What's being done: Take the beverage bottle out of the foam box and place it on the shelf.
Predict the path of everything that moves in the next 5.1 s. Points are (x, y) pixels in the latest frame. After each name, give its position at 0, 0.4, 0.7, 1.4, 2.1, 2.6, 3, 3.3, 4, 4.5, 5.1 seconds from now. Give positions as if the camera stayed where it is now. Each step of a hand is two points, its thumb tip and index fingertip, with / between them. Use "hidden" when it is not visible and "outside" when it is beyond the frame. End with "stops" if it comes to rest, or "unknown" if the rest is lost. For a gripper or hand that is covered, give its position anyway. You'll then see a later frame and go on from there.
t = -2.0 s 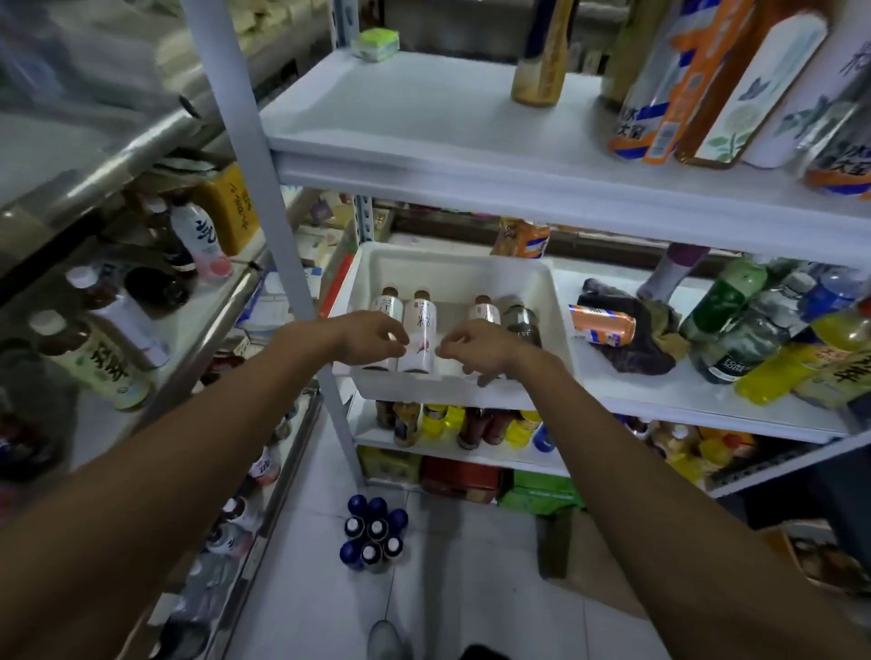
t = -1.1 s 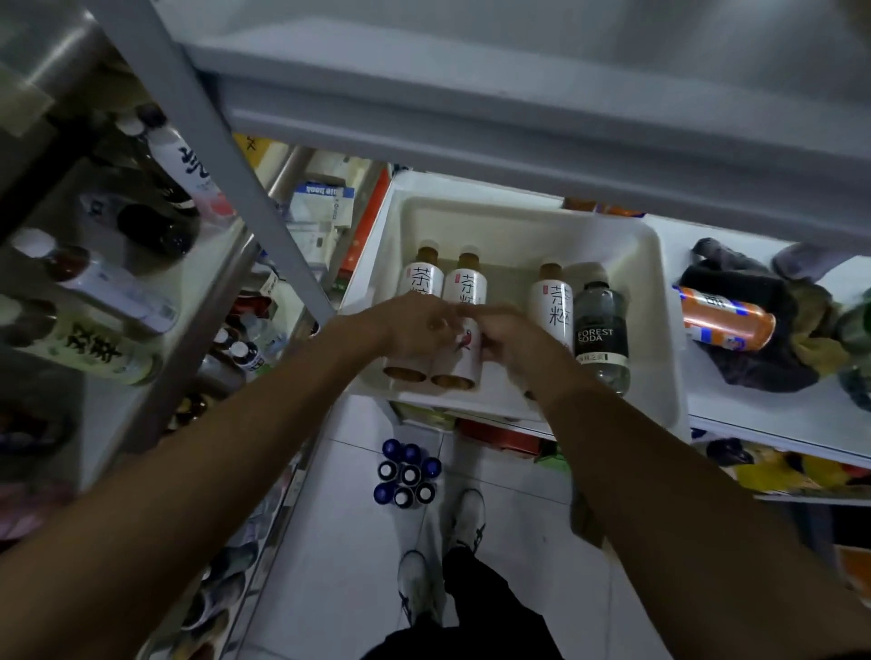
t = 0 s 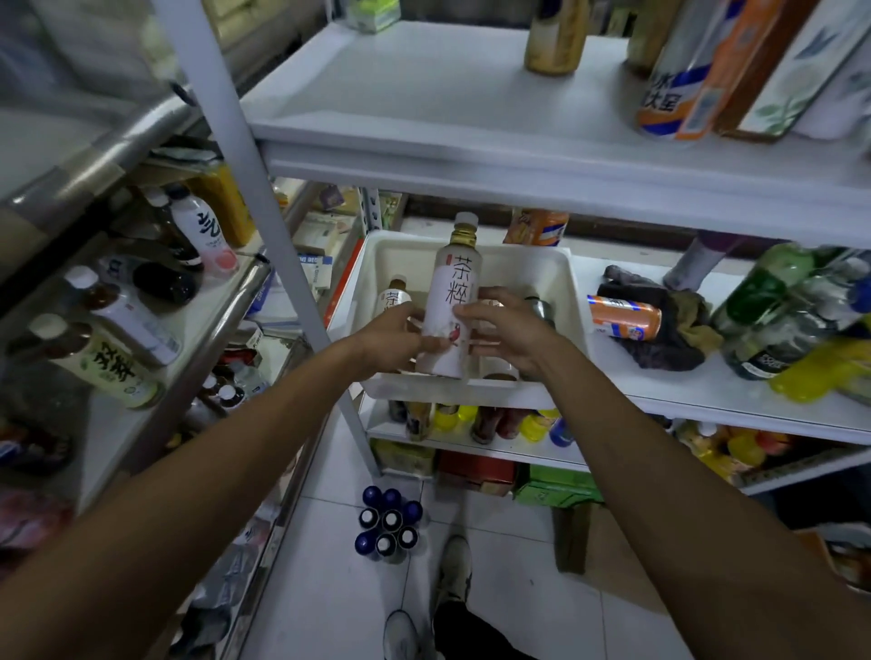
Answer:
white-label tea bottle: (450, 299) (418, 315) (318, 309) outside hidden outside outside outside outside outside outside
left hand: (450, 346)/(433, 326) (414, 365)/(400, 336) (324, 370)/(312, 330) outside outside outside outside outside outside outside outside
right hand: (451, 312)/(460, 299) (410, 317)/(428, 308) (312, 316)/(343, 290) outside unknown

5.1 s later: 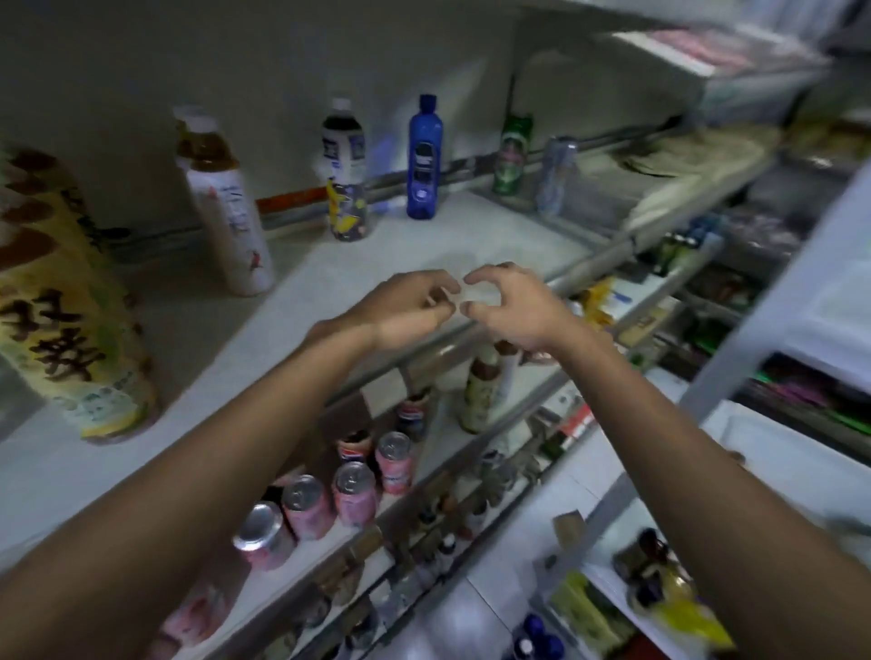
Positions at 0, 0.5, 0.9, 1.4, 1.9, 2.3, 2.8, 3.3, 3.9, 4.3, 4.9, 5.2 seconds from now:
white-label tea bottle: hidden (733, 500) (733, 500) (733, 500) (733, 500) (733, 503) (764, 518) (857, 514) (817, 494) (664, 374) (448, 216) (344, 248)
left hand: (449, 302)/(462, 291) (698, 397)/(695, 386) outside (865, 539)/(851, 525) (761, 497)/(770, 493) (757, 493)/(749, 495) (755, 496)/(758, 488) outside/(817, 518) (802, 558)/(764, 492) (659, 456)/(619, 380) (445, 304)/(422, 240) (361, 315)/(332, 265)
right hand: (461, 308)/(464, 281) (728, 425)/(730, 399) outside outside (773, 523)/(772, 531) (731, 483)/(726, 503) (759, 503)/(759, 519) (848, 498)/(838, 511) (781, 520)/(779, 482) (624, 409)/(637, 363) (419, 284)/(445, 227) (326, 307)/(347, 249)

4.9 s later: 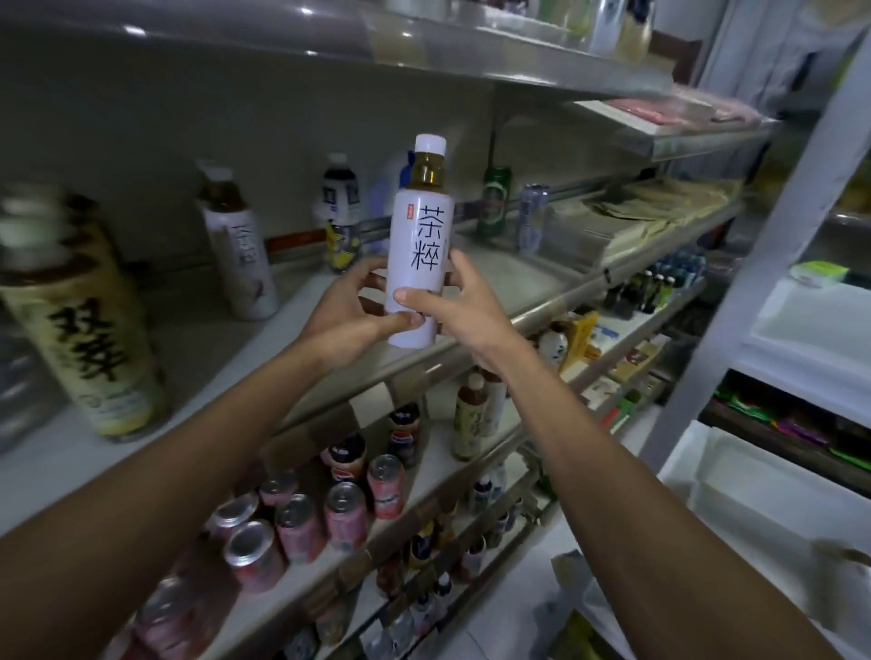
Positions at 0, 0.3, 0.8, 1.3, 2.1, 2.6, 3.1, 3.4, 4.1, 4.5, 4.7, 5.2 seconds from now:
white-label tea bottle: (419, 245) (333, 274) (260, 267) (246, 257) stops
white-label tea bottle: (863, 610) (863, 610) (863, 610) (863, 610) (863, 610) (863, 610) (863, 610) (863, 610) (863, 610) (859, 607) (824, 592) (806, 585)
left hand: (418, 319)/(399, 266) (347, 332)/(323, 289) (280, 337)/(250, 297) (266, 340)/(249, 295) (268, 336)/(271, 313) (410, 335)/(422, 294) (688, 430)/(715, 399) (803, 537)/(830, 502) (829, 580)/(844, 553) (801, 588)/(808, 568) (778, 579)/(780, 563) (756, 560)/(759, 549)
right hand: (395, 302)/(419, 256) (316, 325)/(337, 276) (271, 335)/(287, 309) (265, 317)/(281, 303) (271, 321)/(283, 295) (449, 329)/(459, 292) (708, 452)/(723, 420) (836, 552)/(851, 519) outside (847, 609)/outside (802, 594)/(863, 601) (781, 571)/(828, 599)

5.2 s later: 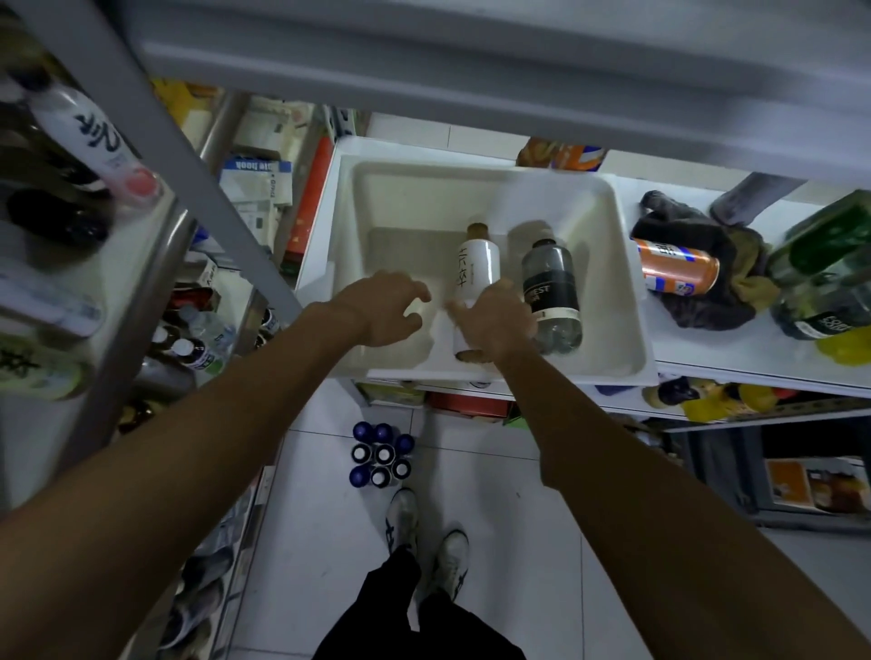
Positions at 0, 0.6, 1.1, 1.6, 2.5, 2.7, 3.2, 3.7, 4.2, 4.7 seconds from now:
white-label tea bottle: (476, 288) (465, 256) (370, 333) outside hidden hidden hidden hidden hidden hidden
left hand: (418, 315)/(425, 291) (434, 307)/(424, 278) (387, 376)/(362, 342) (112, 636)/(62, 565) unknown
right hand: (448, 300)/(491, 295) (453, 279)/(461, 260) (365, 342)/(364, 314) (18, 634)/(20, 513) unknown

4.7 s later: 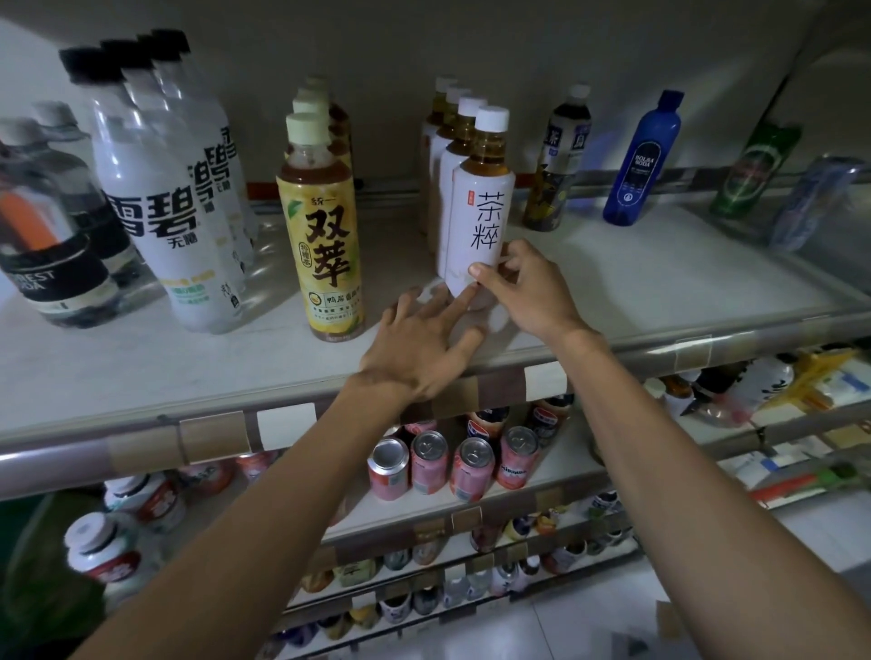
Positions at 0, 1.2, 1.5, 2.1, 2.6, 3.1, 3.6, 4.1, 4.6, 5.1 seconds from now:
left hand: (478, 324)/(474, 278) outside/(870, 501) outside outside outside outside outside outside outside unknown
right hand: (470, 267)/(488, 263) outside outside outside outside outside outside outside outside outside/(762, 625)

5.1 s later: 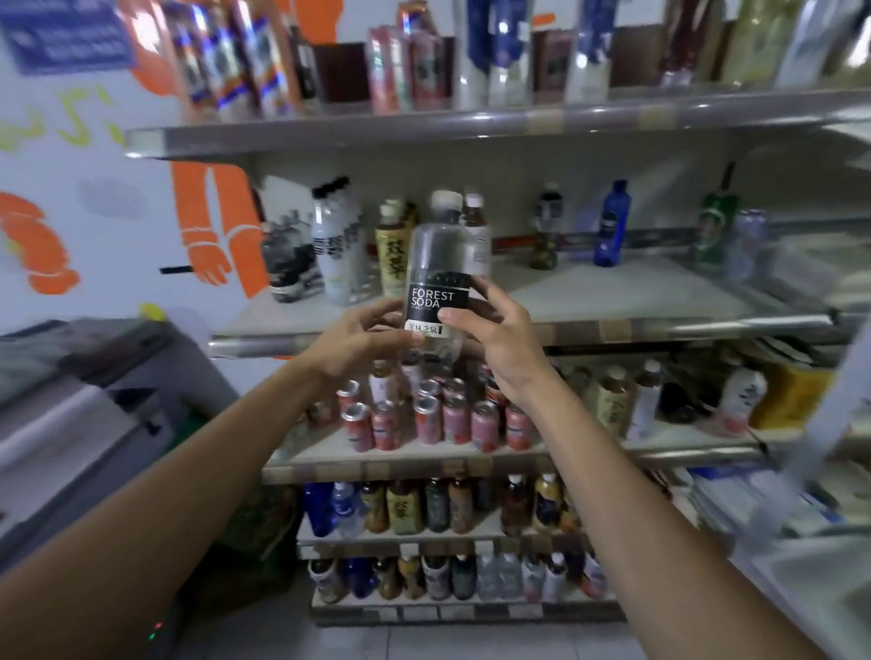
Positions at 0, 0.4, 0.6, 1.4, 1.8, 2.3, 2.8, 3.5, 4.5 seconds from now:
clear Forest Soda bottle with black label: (438, 282) (260, 272) (220, 281) (271, 278) (268, 275) (268, 272) (266, 270) (253, 270) (253, 270)
left hand: (414, 343)/(419, 306) (249, 323)/(255, 291) (211, 327)/(212, 294) (237, 308)/(251, 292) (239, 303)/(256, 297) (245, 303)/(267, 305) (252, 315)/(269, 308) (241, 316)/(256, 294) (223, 266)/(235, 228)
right hand: (433, 320)/(446, 286) (243, 296)/(271, 272) (202, 307)/(236, 286) (252, 294)/(281, 282) (253, 296)/(278, 280) (253, 294)/(277, 279) (251, 293)/(275, 278) (259, 287)/(271, 274) (247, 218)/(263, 206)

